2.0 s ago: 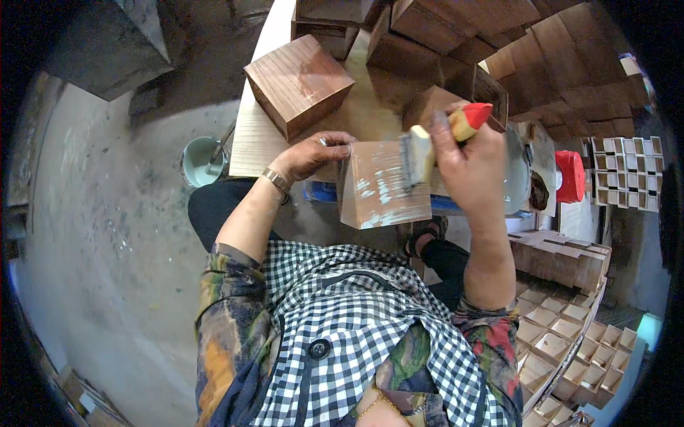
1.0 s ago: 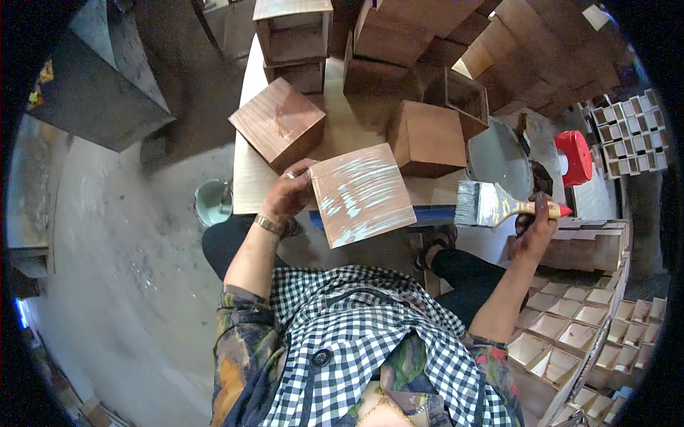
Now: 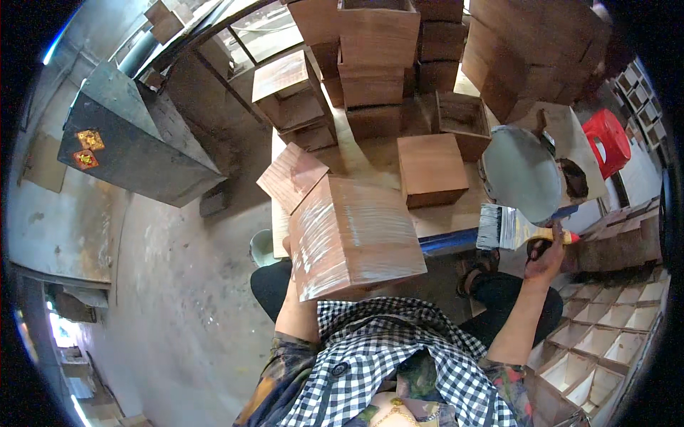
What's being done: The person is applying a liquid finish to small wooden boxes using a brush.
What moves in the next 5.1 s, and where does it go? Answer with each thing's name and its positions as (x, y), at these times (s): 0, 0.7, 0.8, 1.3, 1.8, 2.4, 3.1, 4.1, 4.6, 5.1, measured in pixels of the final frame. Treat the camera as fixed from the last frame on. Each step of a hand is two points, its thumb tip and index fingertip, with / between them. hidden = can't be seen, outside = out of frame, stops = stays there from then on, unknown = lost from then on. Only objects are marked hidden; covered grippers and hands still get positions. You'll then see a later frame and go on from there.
wide paintbrush with red-tipped yellow handle: (517, 230) (512, 227) (522, 222) (477, 216) (468, 221) (475, 205) (474, 213) (456, 210) (470, 206) (525, 216)
small open wooden box: (353, 237) (334, 183) (358, 188) (372, 216) (361, 208) (363, 213) (363, 211) (359, 210) (359, 212) (283, 158)
left hand: (299, 226)/(313, 213) (262, 221)/(275, 199) (281, 216)/(295, 198) (314, 221)/(328, 210) (304, 223)/(319, 210) (307, 225)/(320, 213) (306, 225)/(318, 216) (309, 225)/(323, 215) (306, 224)/(319, 213) (231, 215)/(243, 196)
right hand: (557, 226)/(551, 224) (549, 222)/(546, 222) (559, 224)/(554, 222) (539, 210)/(534, 209) (518, 209)/(517, 208) (530, 194)/(528, 192) (514, 217)/(513, 216) (503, 195)/(502, 195) (520, 194)/(520, 194) (567, 217)/(558, 216)

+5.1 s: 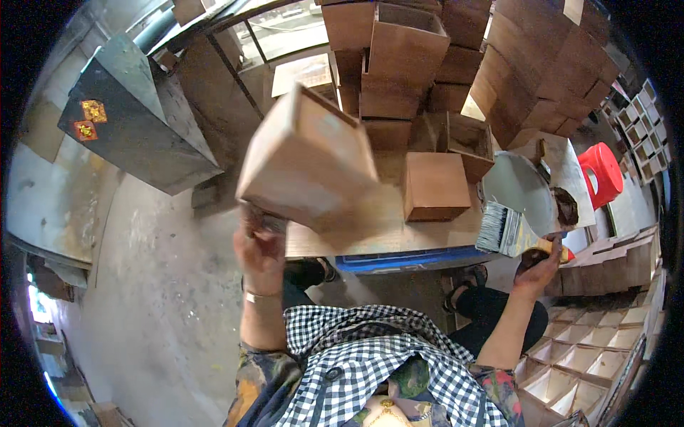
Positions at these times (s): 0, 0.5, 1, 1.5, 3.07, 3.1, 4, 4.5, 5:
wide paintbrush with red-tipped yellow handle: (519, 236) (521, 242) (521, 248) (516, 248) (528, 250) (527, 250) (418, 253) (444, 240) (384, 231)
small open wooden box: (307, 155) (256, 57) (296, 43) (300, 41) (316, 45) stops
small open wooden box: (408, 47) (408, 47) (408, 47) (408, 47) (421, 111) (419, 127) (372, 263) stops
left hand: (240, 206)/(254, 188) (259, 60)/(255, 58) (325, 51)/(315, 41) (318, 48)/(308, 39) (372, 135)/(374, 119) (368, 152)/(367, 136) (334, 216)/(340, 235) stops
right hand: (559, 239)/(550, 238) (559, 249)/(551, 243) (557, 249)/(549, 250) (551, 249)/(545, 248) (559, 252)/(549, 248) (558, 252)/(549, 248) (461, 235)/(456, 227) (467, 214)/(468, 216) (403, 207)/(408, 212)

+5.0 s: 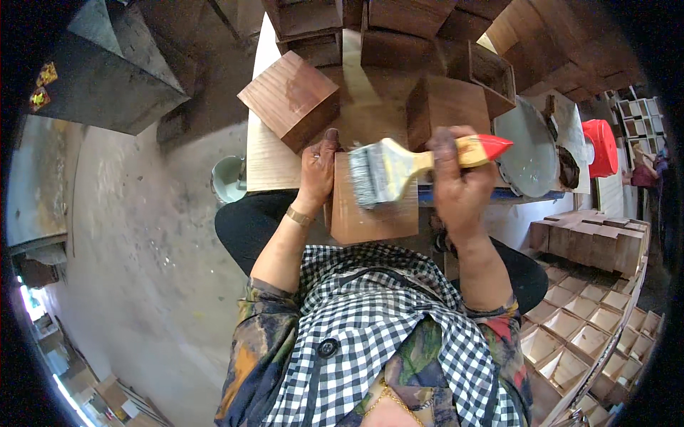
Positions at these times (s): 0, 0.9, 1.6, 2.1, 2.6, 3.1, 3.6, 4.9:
wide paintbrush with red-tipped yellow handle: (408, 165) (464, 201) (498, 207) (499, 183) (470, 117) (519, 212) (459, 178) (486, 131)
small open wooden box: (374, 197) (379, 190) (373, 183) (365, 162) (371, 163) (372, 170) (377, 170) (383, 164)
left hand: (333, 135)/(338, 162) (332, 129)/(344, 153) (319, 128)/(329, 154) (306, 120)/(331, 129) (361, 105)/(357, 99) (391, 122)/(380, 123) (347, 123)/(353, 132) (348, 112)/(354, 126)
right hand: (439, 139)/(440, 145) (495, 185)/(493, 185) (531, 196)/(527, 197) (530, 177)/(516, 168) (503, 128)/(489, 115) (546, 215)/(537, 201) (513, 165)/(501, 165) (511, 106)/(504, 114)

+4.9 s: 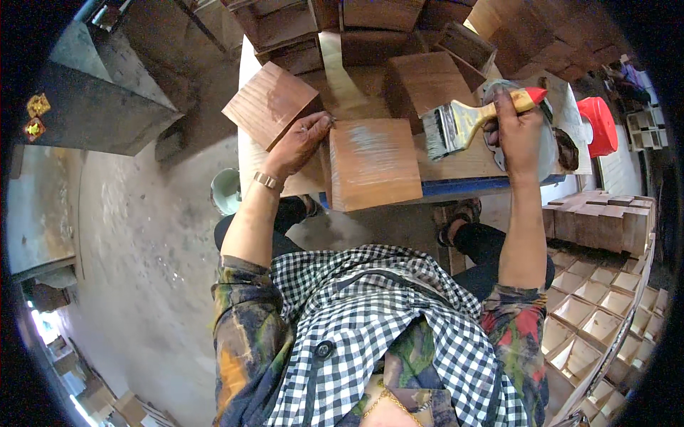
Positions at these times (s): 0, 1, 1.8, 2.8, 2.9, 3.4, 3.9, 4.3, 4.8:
wide paintbrush with red-tipped yellow handle: (470, 120) (406, 172) (483, 195) (427, 173) (408, 168) (454, 172) (464, 178) (413, 196) (398, 205)
small open wooden box: (371, 164) (363, 162) (368, 161) (350, 189) stops
left hand: (329, 116)/(338, 129) (318, 121)/(326, 126) (327, 114)/(331, 105) (329, 144)/(337, 146) (328, 144)/(336, 145) (326, 145)/(334, 148) (324, 147)/(331, 148) stops
right hand: (494, 91)/(487, 100) (438, 148)/(438, 150) (523, 189)/(512, 192) (484, 160)/(480, 156) (467, 147)/(457, 154) (496, 153)/(484, 159) (497, 158)/(488, 164) (455, 178)/(450, 182) (456, 185)/(450, 187)

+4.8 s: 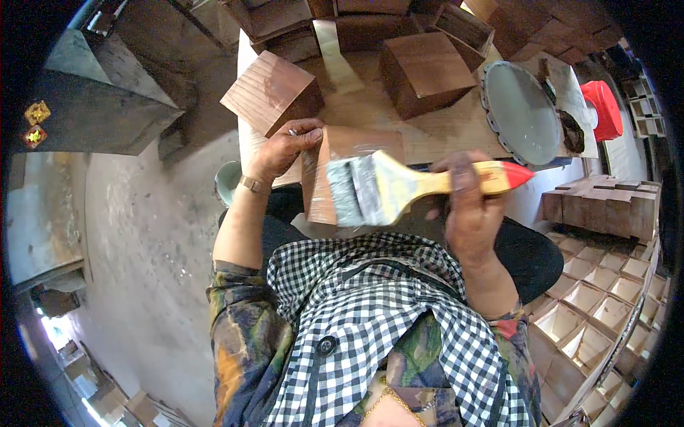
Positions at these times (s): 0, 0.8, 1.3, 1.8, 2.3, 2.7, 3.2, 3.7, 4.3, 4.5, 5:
wide paintbrush with red-tipped yellow handle: (402, 186) (429, 133) (520, 177) (499, 182) (495, 183) (518, 167) (488, 164) (472, 201) (463, 166) (431, 150) (474, 153)
small open wooden box: (353, 174) (356, 177) (387, 155) (357, 135) (354, 135) (374, 161) (362, 163) (362, 162) (363, 162) (361, 162) (367, 162)
left hand: (319, 133)/(328, 132) (315, 139)/(324, 138) (343, 119)/(350, 118) (313, 104)/(325, 98) (363, 95)/(368, 92) (356, 113)/(358, 110) (327, 121)/(338, 120) (329, 120)/(338, 121) stops
right hand: (461, 163)/(454, 165) (461, 107)/(457, 118) (561, 177)/(552, 177) (539, 176)/(530, 178) (540, 178)/(529, 179) (553, 192)/(531, 171) (524, 184)/(514, 177) (513, 205)/(501, 190) (500, 162)/(491, 153) (468, 130)/(468, 122) (501, 135)/(501, 134)

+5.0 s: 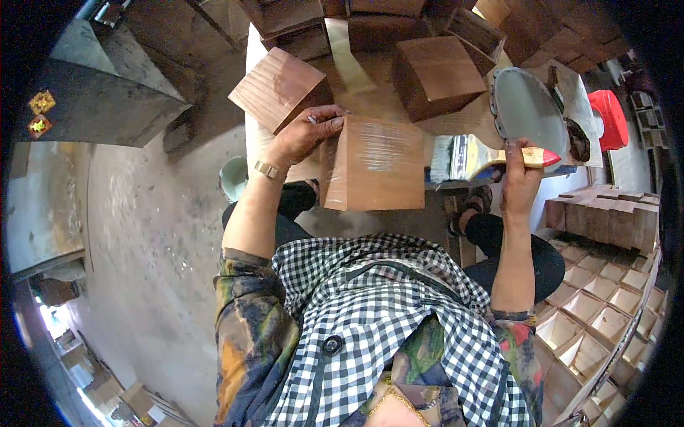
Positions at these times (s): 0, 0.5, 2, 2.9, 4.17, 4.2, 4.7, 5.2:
wide paintbrush with red-tipped yellow handle: (481, 158) (454, 180) (509, 181) (512, 192) (477, 190) (472, 188) (479, 178) (460, 171)
small open wooden box: (374, 163) (373, 164) (373, 160) (384, 147) (379, 169) (378, 168) (380, 165) (380, 163)
left hand: (342, 120)/(351, 121) (340, 119)/(349, 120) (323, 121)/(331, 117) (380, 104)/(376, 101) (329, 141)/(341, 137) stops
right hand: (508, 142)/(509, 141) (486, 167)/(492, 164) (542, 180)/(540, 176) (545, 196)/(544, 191) (519, 190)/(521, 189) (513, 188)/(515, 185) (510, 165)/(509, 163) (492, 154)/(494, 154)

